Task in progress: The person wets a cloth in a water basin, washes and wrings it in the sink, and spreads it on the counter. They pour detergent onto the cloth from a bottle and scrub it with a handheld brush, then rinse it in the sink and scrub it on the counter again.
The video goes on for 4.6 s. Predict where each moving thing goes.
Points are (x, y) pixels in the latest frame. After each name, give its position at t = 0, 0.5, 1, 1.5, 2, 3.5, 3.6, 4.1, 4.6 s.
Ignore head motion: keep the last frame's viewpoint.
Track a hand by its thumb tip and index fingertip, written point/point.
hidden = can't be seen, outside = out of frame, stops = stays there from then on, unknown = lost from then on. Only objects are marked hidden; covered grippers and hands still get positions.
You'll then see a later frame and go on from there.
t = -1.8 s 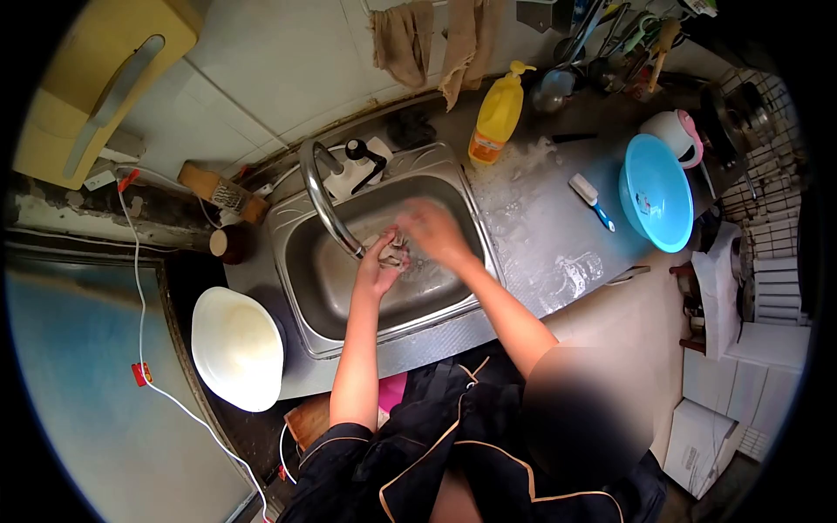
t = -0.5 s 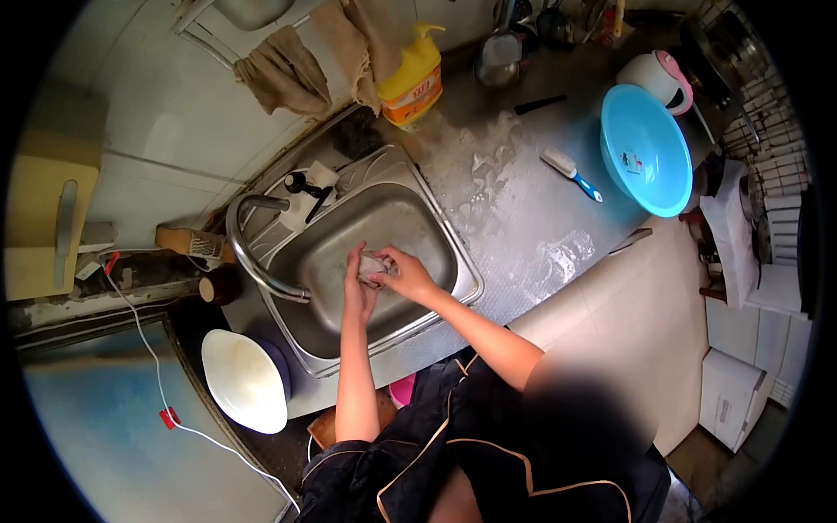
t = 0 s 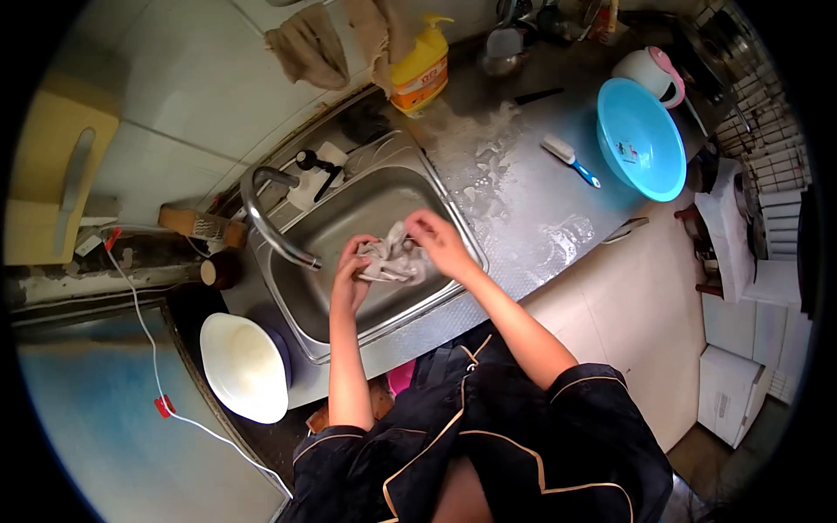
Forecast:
stained off-white cloth: (392, 258) (415, 249) (416, 240) (454, 247) (494, 267) (554, 144) (536, 123) (456, 157) (359, 241)
left hand: (366, 257)/(368, 237) (370, 266)/(367, 248) (372, 238)/(384, 230) (375, 232)/(378, 212) (448, 217)/(450, 193) (532, 153)/(534, 144) (532, 148)/(533, 139) (477, 203)/(480, 188) (355, 274)/(345, 255)
right hand: (410, 229)/(409, 228) (449, 188)/(444, 190) (462, 186)/(448, 176) (536, 251)/(524, 197) (537, 262)/(526, 242) (529, 152)/(542, 133) (522, 140)/(533, 117) (442, 183)/(439, 159) (363, 231)/(357, 222)

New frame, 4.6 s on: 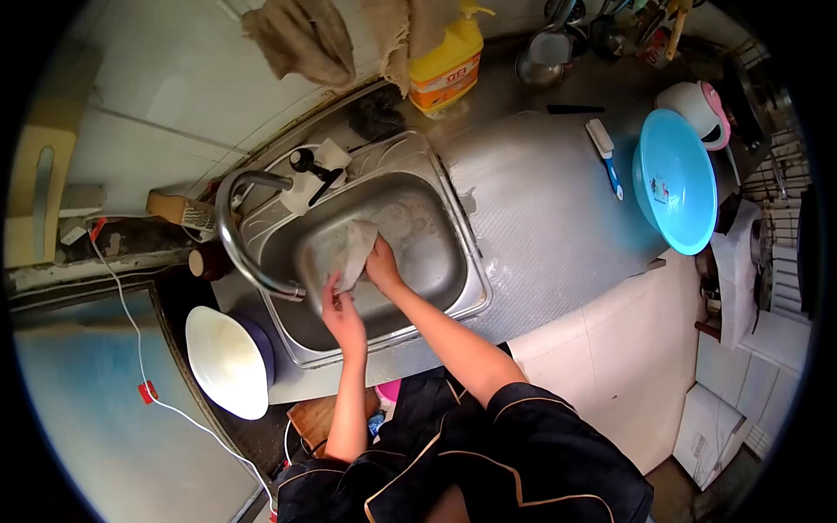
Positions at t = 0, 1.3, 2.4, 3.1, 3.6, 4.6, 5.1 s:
stained off-white cloth: (356, 251) (348, 264) (317, 265) (330, 276) (340, 281) (323, 288) (342, 290)
left hand: (346, 290)/(337, 269) (351, 246)/(325, 224) (313, 249)/(334, 251) (325, 270)/(319, 253) (324, 262)/(316, 244) (309, 273)/(343, 258) (339, 277)/(336, 272)
right hand: (361, 240)/(355, 229) (350, 233)/(339, 240) (327, 264)/(323, 239) (325, 247)/(324, 247) (338, 258)/(337, 255) (317, 269)/(321, 252) (355, 297)/(348, 265)

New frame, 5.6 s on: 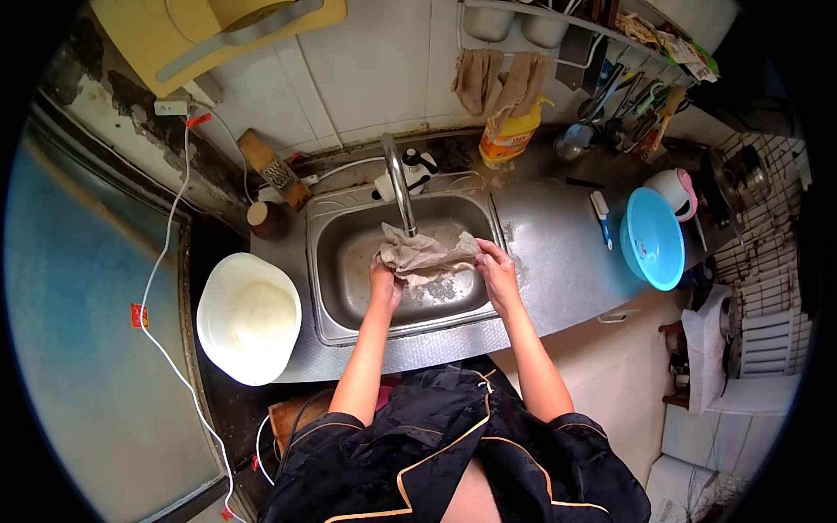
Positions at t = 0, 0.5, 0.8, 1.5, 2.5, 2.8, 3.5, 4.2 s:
stained off-white cloth: (424, 255) (458, 251) (490, 269) (573, 239) (552, 246) stops
blue and white scrub brush: (602, 217) (602, 217) (602, 217) (602, 217) (602, 217) (603, 213) (563, 256) (557, 266)
left hand: (386, 251)/(389, 241) (420, 262)/(420, 259) (437, 250)/(442, 249) (563, 252)/(562, 231) (517, 241)/(511, 241) (558, 251)/(553, 227) (544, 251)/(537, 227) (539, 252)/(532, 227)
right hand: (477, 256)/(473, 242) (512, 237)/(514, 228) (565, 261)/(560, 253) (605, 264)/(607, 252) (595, 237)/(581, 240) (599, 220)/(607, 205) (569, 247)/(566, 254) (556, 259)/(560, 268)

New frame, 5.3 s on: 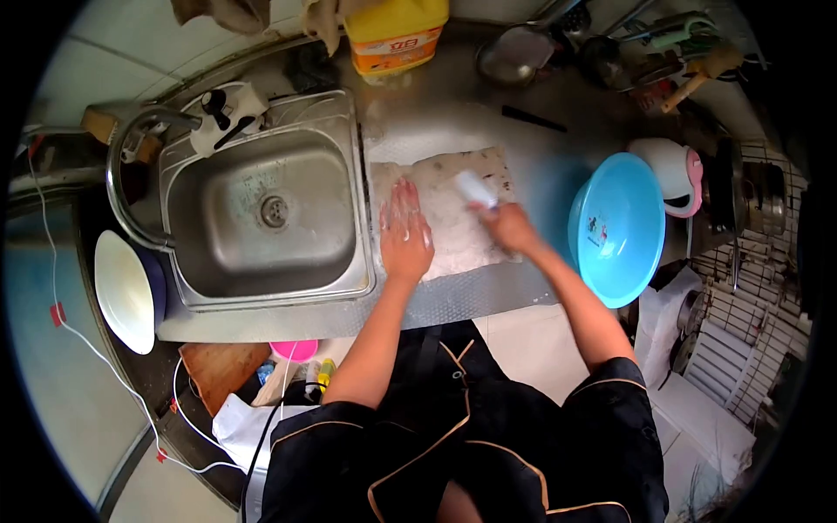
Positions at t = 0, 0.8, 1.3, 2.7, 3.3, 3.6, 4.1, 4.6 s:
blue and white scrub brush: (489, 203) (433, 193) (521, 151) (485, 192) (498, 225) (502, 210) (459, 167) (475, 207)
left hand: (419, 215)/(409, 179) (418, 209)/(400, 176) (418, 225)/(401, 191) (461, 231)/(411, 183) (474, 250)/(482, 224) (481, 246)/(489, 226) (474, 259)/(477, 247) (469, 254)/(476, 242)
right hand: (474, 197)/(489, 210) (422, 197)/(441, 201) (489, 168)/(494, 169) (476, 197)/(495, 190) (493, 226)/(498, 194) (497, 210)/(503, 180) (456, 177)/(459, 145) (471, 205)/(473, 177)

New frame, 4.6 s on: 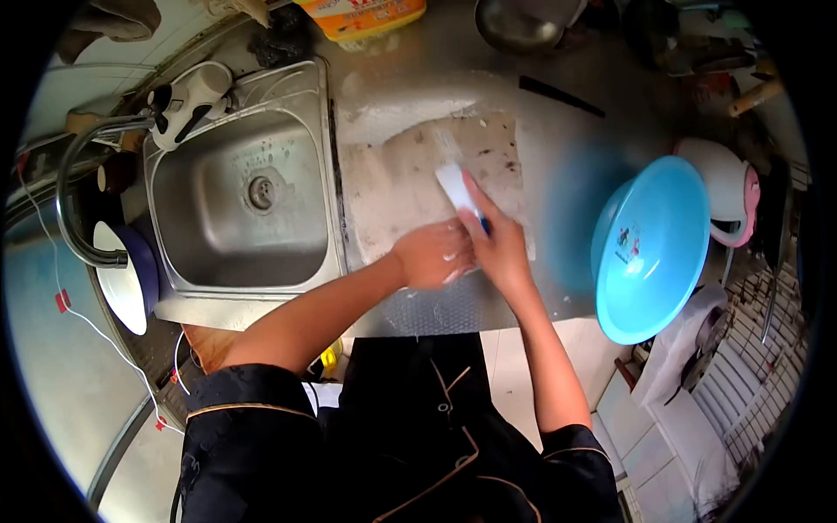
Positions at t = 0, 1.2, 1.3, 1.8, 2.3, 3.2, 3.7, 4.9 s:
blue and white scrub brush: (472, 209) (450, 204) (447, 193) (417, 137) (460, 215) (446, 107) (453, 108) (447, 178)
left hand: (462, 264)/(473, 249) (459, 264)/(463, 252) (454, 269)/(457, 257) (455, 269)/(464, 255) (461, 263)/(474, 247) (470, 263)/(497, 236) (467, 257)/(494, 224) (467, 260)/(491, 232)
right hand: (465, 208)/(469, 171) (445, 204)/(448, 161) (444, 193)/(448, 151) (416, 151)/(418, 115) (444, 211)/(441, 171) (429, 134)/(447, 106) (432, 125)/(455, 102) (427, 199)/(441, 160)

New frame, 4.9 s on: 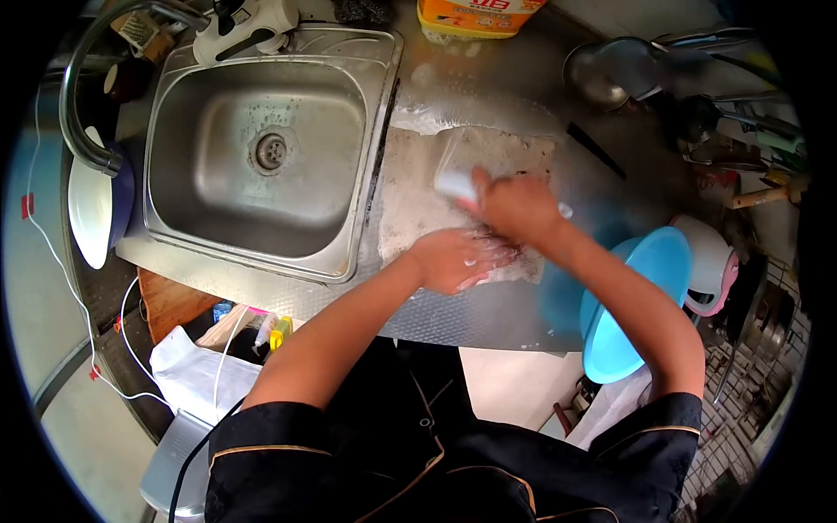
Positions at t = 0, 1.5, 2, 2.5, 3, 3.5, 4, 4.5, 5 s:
stained off-white cloth: (460, 205) (471, 202) (468, 209) (482, 202) (482, 223) (476, 229) stops
blue and white scrub brush: (487, 192) (572, 202) (485, 304) (527, 303) (545, 317) (485, 276) (446, 208) (496, 154) (483, 166)
left hand: (482, 275)/(512, 254) (493, 257)/(523, 239) (445, 186)/(435, 152) (426, 181)/(425, 142) (408, 262)/(397, 207) (439, 289)/(453, 273) (443, 281)/(463, 255) (442, 277)/(472, 248) (443, 278)/(470, 247)
right hand: (464, 206)/(484, 174) (566, 193)/(580, 191) (467, 285)/(468, 306) (515, 280)/(510, 291) (526, 303)/(530, 295) (485, 268)/(506, 261) (434, 217)/(451, 192) (481, 165)/(502, 147) (462, 176)/(481, 160)

